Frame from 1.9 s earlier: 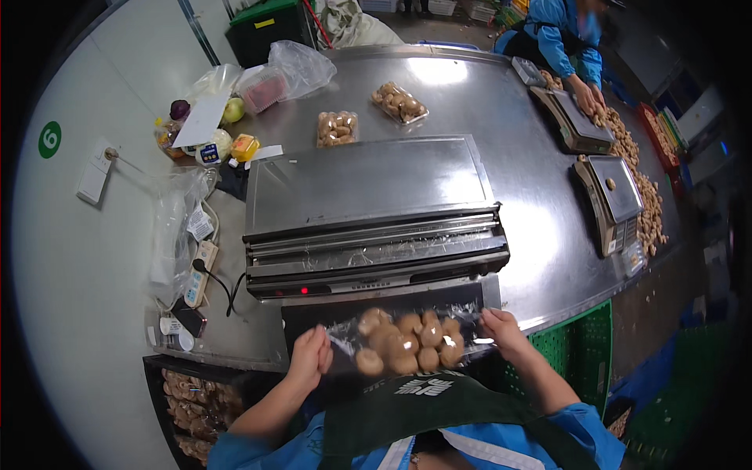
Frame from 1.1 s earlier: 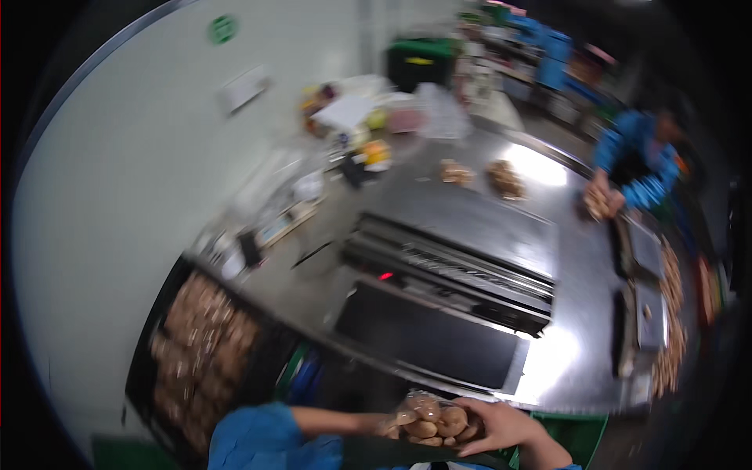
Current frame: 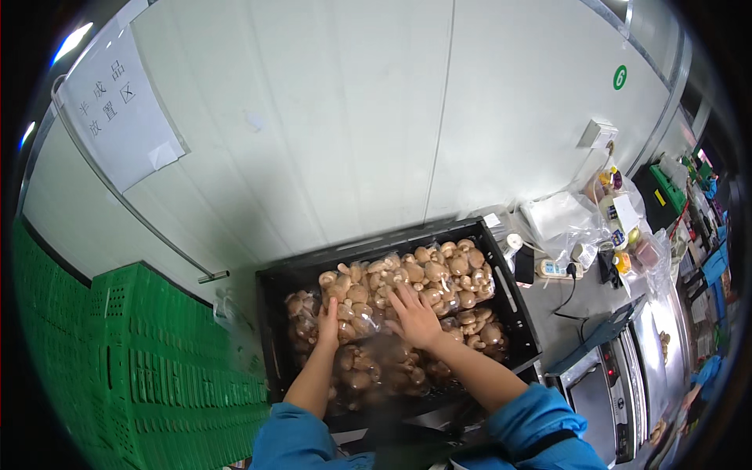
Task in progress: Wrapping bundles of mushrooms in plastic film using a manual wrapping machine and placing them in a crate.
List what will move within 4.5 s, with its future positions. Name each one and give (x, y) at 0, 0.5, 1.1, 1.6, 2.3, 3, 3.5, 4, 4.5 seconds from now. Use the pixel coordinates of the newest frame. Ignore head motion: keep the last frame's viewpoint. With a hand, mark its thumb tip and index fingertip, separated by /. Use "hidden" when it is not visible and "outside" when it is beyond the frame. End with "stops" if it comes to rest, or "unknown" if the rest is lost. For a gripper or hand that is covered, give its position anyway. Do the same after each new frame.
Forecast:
clear tray of brown mushrooms: hidden hidden (655, 433) (655, 433) (624, 469) outside (659, 388) (658, 380) (658, 380)
clear plastic wrapping film: (620, 401) (620, 401) (620, 401) (620, 401) (620, 401) (620, 401) (620, 401) (620, 401) (640, 404)
left hand: (335, 296)/(335, 296) (338, 298)/(325, 294) (566, 415)/(571, 413) (589, 468)/(592, 467) outside outside (659, 376)/(663, 364) (646, 357)/(653, 355) (648, 361)/(646, 365)
right hand: (396, 323)/(398, 292) (395, 324)/(398, 297) (601, 460)/(606, 455) (656, 441)/(659, 442) (624, 464)/(626, 466) outside (659, 392)/(666, 390) (643, 432)/(645, 428) (643, 445)/(641, 445)

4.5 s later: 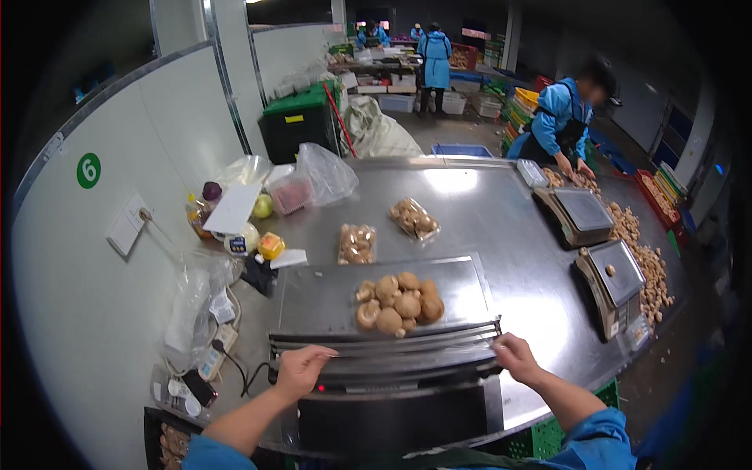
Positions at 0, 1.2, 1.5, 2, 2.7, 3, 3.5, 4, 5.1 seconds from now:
clear tray of brown mushrooms: (397, 303) (411, 409) (407, 423) outside outside hidden outside hidden hidden
left hand: (327, 346)/(333, 347) (363, 407)/(363, 417) (337, 420)/(344, 433) (396, 469)/outside outside unknown
right hand: (496, 342)/(494, 342) (457, 387)/(453, 400) (471, 412)/(470, 423) outside outside outside outside outside (519, 465)/(526, 456)

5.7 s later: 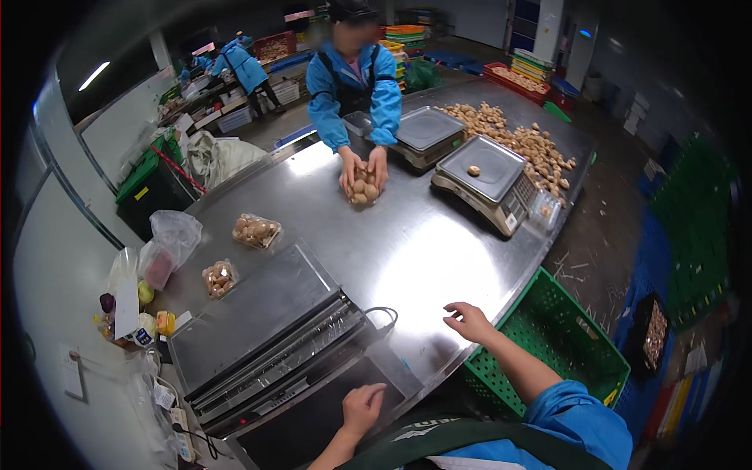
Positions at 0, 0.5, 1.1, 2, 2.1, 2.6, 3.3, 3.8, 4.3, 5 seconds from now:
clear tray of brown mushrooms: (363, 186) (363, 186) (368, 203) (452, 300) (455, 302) (433, 291) (438, 290) (396, 254) (244, 322) (234, 324)
left hand: (381, 391)/(383, 387) (372, 386)/(373, 380) (383, 400)/(376, 386) (443, 273)/(434, 261) (447, 280)/(439, 272) (408, 286)/(391, 284) (414, 288)/(396, 280) (371, 254)/(348, 248) (213, 317)/(211, 319) (233, 339)/(209, 319)
right hand: (445, 319)/(447, 309) (381, 204)/(391, 186) (362, 200)/(362, 187) (474, 317)/(489, 309) (461, 323)/(481, 310) (451, 295)/(458, 266) (458, 275)/(466, 265) (411, 249)/(423, 222) (254, 307)/(265, 279) (244, 287)/(246, 277)

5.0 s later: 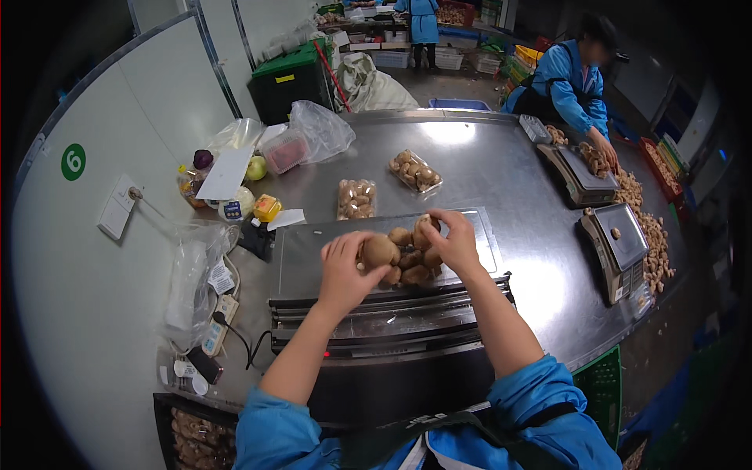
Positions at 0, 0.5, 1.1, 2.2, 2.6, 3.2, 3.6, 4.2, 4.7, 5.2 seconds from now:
clear tray of brown mushrooms: (402, 258) (395, 259) (391, 264) (395, 262) (403, 298) (410, 382) (407, 431) outside outside (250, 433)
clear plastic wrapping film: (394, 323) (394, 323) (394, 323) (392, 243) (400, 299) (394, 314) stops
left hand: (388, 272)/(374, 240) (384, 228)/(374, 207) (357, 237)/(352, 223) (348, 228)/(352, 226) (348, 284)/(349, 294) (361, 396)/(365, 399) (321, 422)/(327, 435) outside outside/(284, 464) (234, 432)/(237, 437)
right hand: (423, 226)/(427, 217) (420, 239)/(423, 220) (414, 249)/(420, 223) (426, 218)/(423, 214) (454, 272)/(448, 281) (462, 373)/(460, 379) (487, 401)/(485, 411) outside outside/(330, 447) (330, 451)/(322, 433)

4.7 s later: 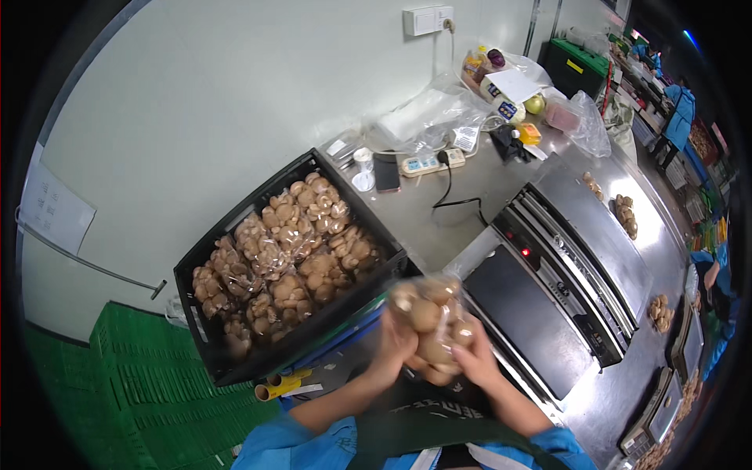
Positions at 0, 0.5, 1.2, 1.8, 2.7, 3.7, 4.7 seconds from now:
clear tray of brown mushrooms: (431, 328) (347, 241) hidden hidden hidden hidden hidden
clear tray of brown mushrooms: (660, 313) (660, 313) (660, 313) (658, 313) (606, 395) (593, 398) (632, 267)
left hand: (408, 319)/(396, 293) (350, 237)/(336, 245) (471, 293)/(476, 279) (536, 381)/(545, 382) (561, 375)/(566, 376) (583, 397)/(607, 370) (631, 255)/(633, 231)
right hand: (449, 351)/(460, 315) (448, 319)/(454, 302) (623, 357)/(628, 352) (660, 302)/(667, 300) (641, 349)/(652, 347) (599, 407)/(605, 410) (640, 278)/(658, 279)

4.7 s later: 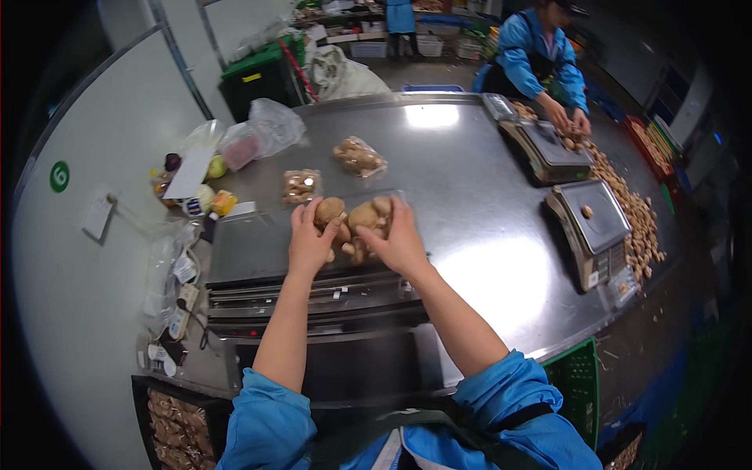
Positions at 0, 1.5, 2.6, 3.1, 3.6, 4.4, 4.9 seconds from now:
clear tray of brown mushrooms: (354, 229) (322, 255) (344, 414) (342, 437) (325, 454) (221, 434) (211, 443)
clear plastic wrapping film: (329, 296) (319, 235) (309, 297) stops
left hand: (340, 222)/(322, 200) (286, 234)/(290, 228) (272, 398)/(273, 413) (327, 426)/(334, 429) (309, 457)/(310, 442) (209, 439)/(216, 445) (231, 444)/(207, 432)
right hand: (364, 233)/(397, 198) (354, 221)/(353, 219) (423, 396)/(419, 407) (325, 420)/(322, 417) (322, 462)/(312, 440) (218, 418)/(197, 410) (266, 425)/(256, 412)

